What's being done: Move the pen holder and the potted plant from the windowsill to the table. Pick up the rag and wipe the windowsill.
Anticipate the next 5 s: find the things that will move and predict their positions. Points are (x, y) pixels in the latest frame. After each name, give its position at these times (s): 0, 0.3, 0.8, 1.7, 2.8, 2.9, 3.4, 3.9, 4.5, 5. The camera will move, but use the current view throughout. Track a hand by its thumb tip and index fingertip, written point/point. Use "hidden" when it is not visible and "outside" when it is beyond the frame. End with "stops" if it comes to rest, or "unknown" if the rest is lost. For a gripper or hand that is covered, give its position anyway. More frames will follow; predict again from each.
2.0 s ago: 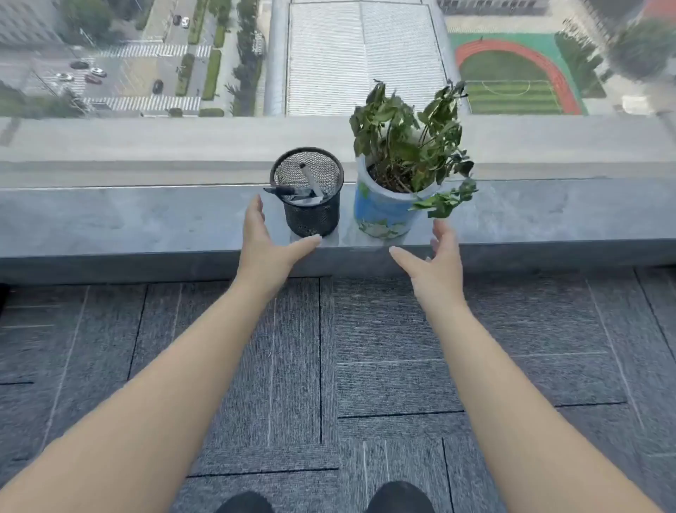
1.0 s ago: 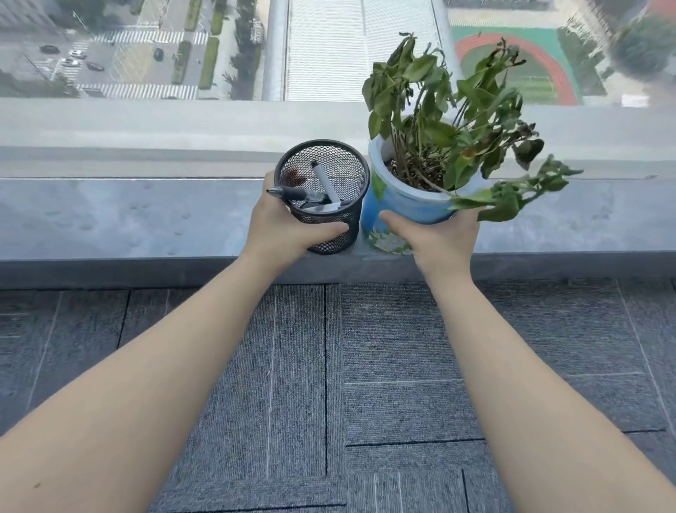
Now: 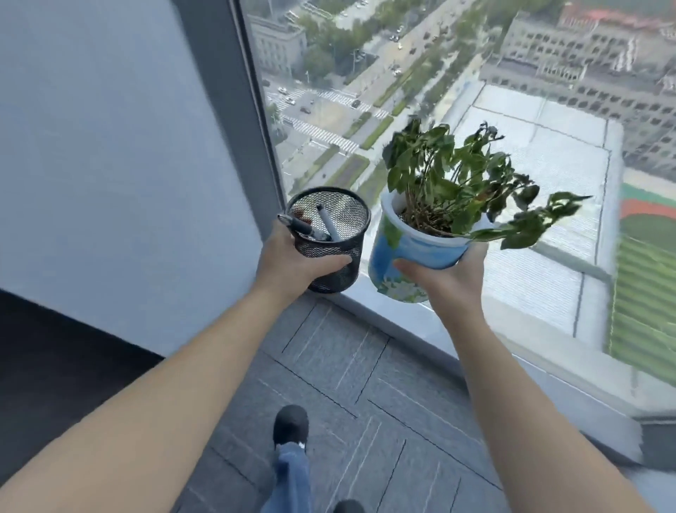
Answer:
black mesh pen holder: (328, 237) (41, 323) hidden hidden hidden hidden hidden hidden hidden hidden
potted plant in blue pot: (423, 233) (205, 259) hidden hidden hidden hidden hidden hidden hidden hidden
left hand: (353, 260)/(319, 225) (96, 341)/(70, 295) unknown
right hand: (388, 265)/(432, 223) (192, 312)/(217, 254) unknown

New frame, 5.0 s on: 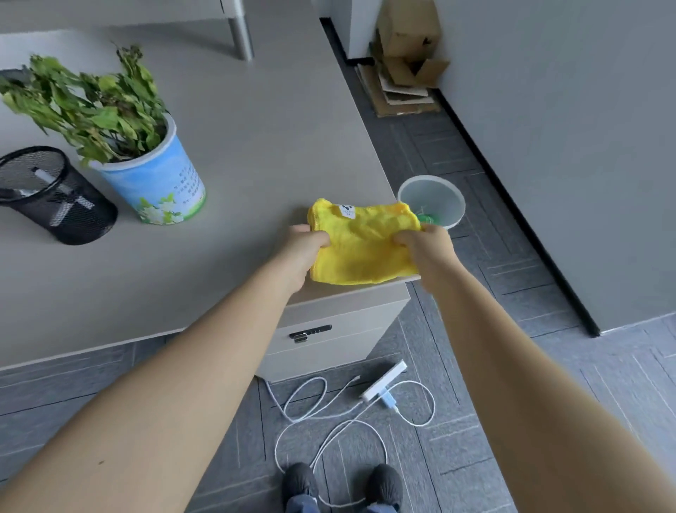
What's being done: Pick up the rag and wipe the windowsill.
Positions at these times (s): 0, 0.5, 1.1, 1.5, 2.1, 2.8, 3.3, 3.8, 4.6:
yellow rag: (364, 243) (672, 282) outside outside outside outside outside outside outside
left hand: (327, 244)/(329, 239) (636, 260)/(650, 202) outside outside outside outside outside outside outside
right hand: (397, 239)/(399, 236) outside outside outside outside outside outside outside outside

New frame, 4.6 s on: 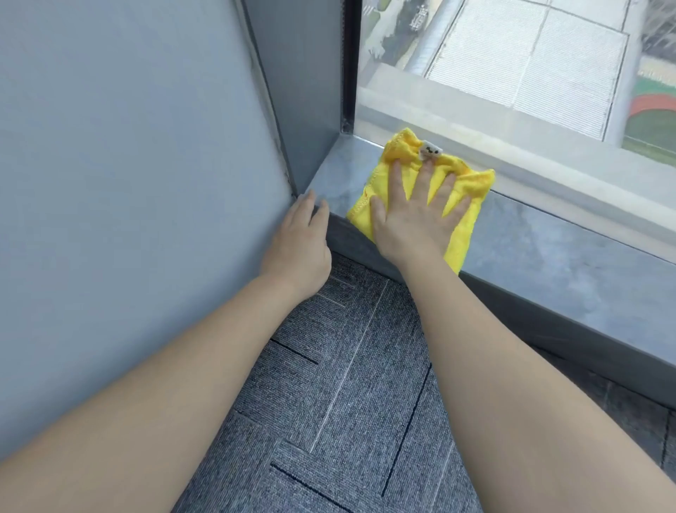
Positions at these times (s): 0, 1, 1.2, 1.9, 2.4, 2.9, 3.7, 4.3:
yellow rag: (421, 199) (371, 195) (425, 220) (423, 212) (537, 264) (502, 237) (618, 292) (585, 306)
left hand: (318, 235)/(319, 196) (319, 222)/(316, 185) (355, 224)/(349, 188) (369, 232)/(359, 198) (435, 238)/(426, 203) (427, 236)/(420, 209) (494, 258)/(489, 224) (548, 276)/(521, 268)
right hand: (375, 195)/(396, 161) (330, 210)/(321, 176) (384, 229)/(382, 190) (388, 207)/(395, 171) (492, 261)/(520, 222) (462, 224)/(484, 190) (567, 270)/(619, 251) (549, 299)/(563, 260)

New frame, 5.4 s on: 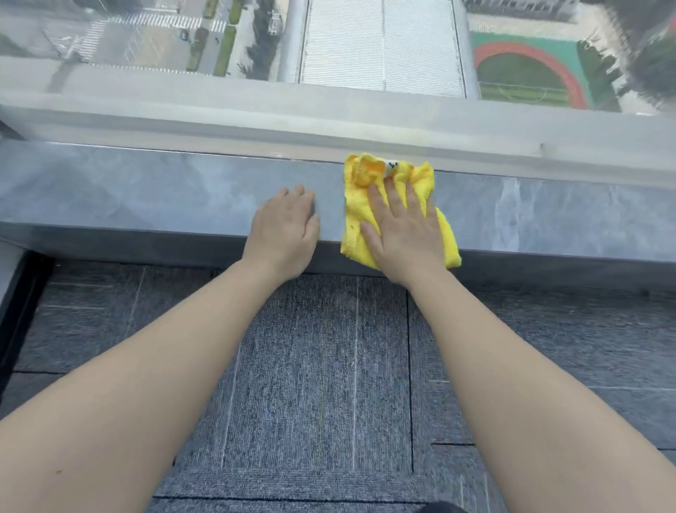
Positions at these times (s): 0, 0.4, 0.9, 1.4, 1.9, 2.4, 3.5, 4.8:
yellow rag: (397, 212) (443, 205) (389, 213) (542, 217) (515, 211) (629, 225) (642, 218) outside
left hand: (314, 214)/(307, 207) (326, 224)/(319, 197) (326, 213)/(318, 187) (441, 227)/(427, 203) (449, 234)/(428, 229) (525, 225)/(521, 193) (618, 207)/(581, 187) outside/(646, 206)
right hand: (362, 218)/(372, 178) (401, 190)/(444, 170) (361, 220)/(354, 185) (504, 213)/(539, 189) (483, 211)/(489, 178) (596, 216)/(627, 194) (607, 199)/(643, 186) outside

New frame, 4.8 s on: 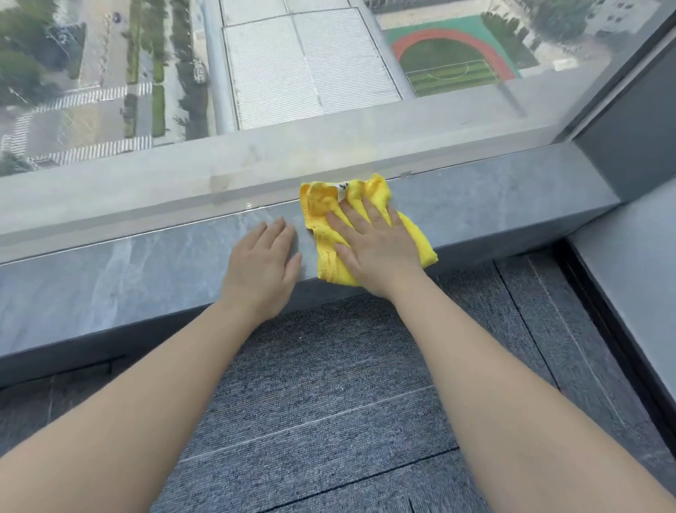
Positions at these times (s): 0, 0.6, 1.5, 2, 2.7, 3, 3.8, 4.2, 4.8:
yellow rag: (360, 228) (463, 206) (517, 196) (470, 198) (558, 183) (556, 178) (427, 214) (312, 273) hidden
left hand: (298, 254)/(290, 221) (366, 236)/(352, 209) (424, 224)/(406, 198) (439, 209)/(415, 188) (504, 193)/(474, 186) (497, 194)/(471, 188) (350, 226)/(338, 203) (265, 221)/(266, 214) unknown
right hand: (333, 238)/(326, 203) (424, 199)/(467, 177) (487, 198)/(515, 169) (437, 196)/(446, 165) (539, 176)/(560, 153) (537, 159)/(553, 145) (397, 215)/(409, 180) (295, 247)/(288, 261) unknown

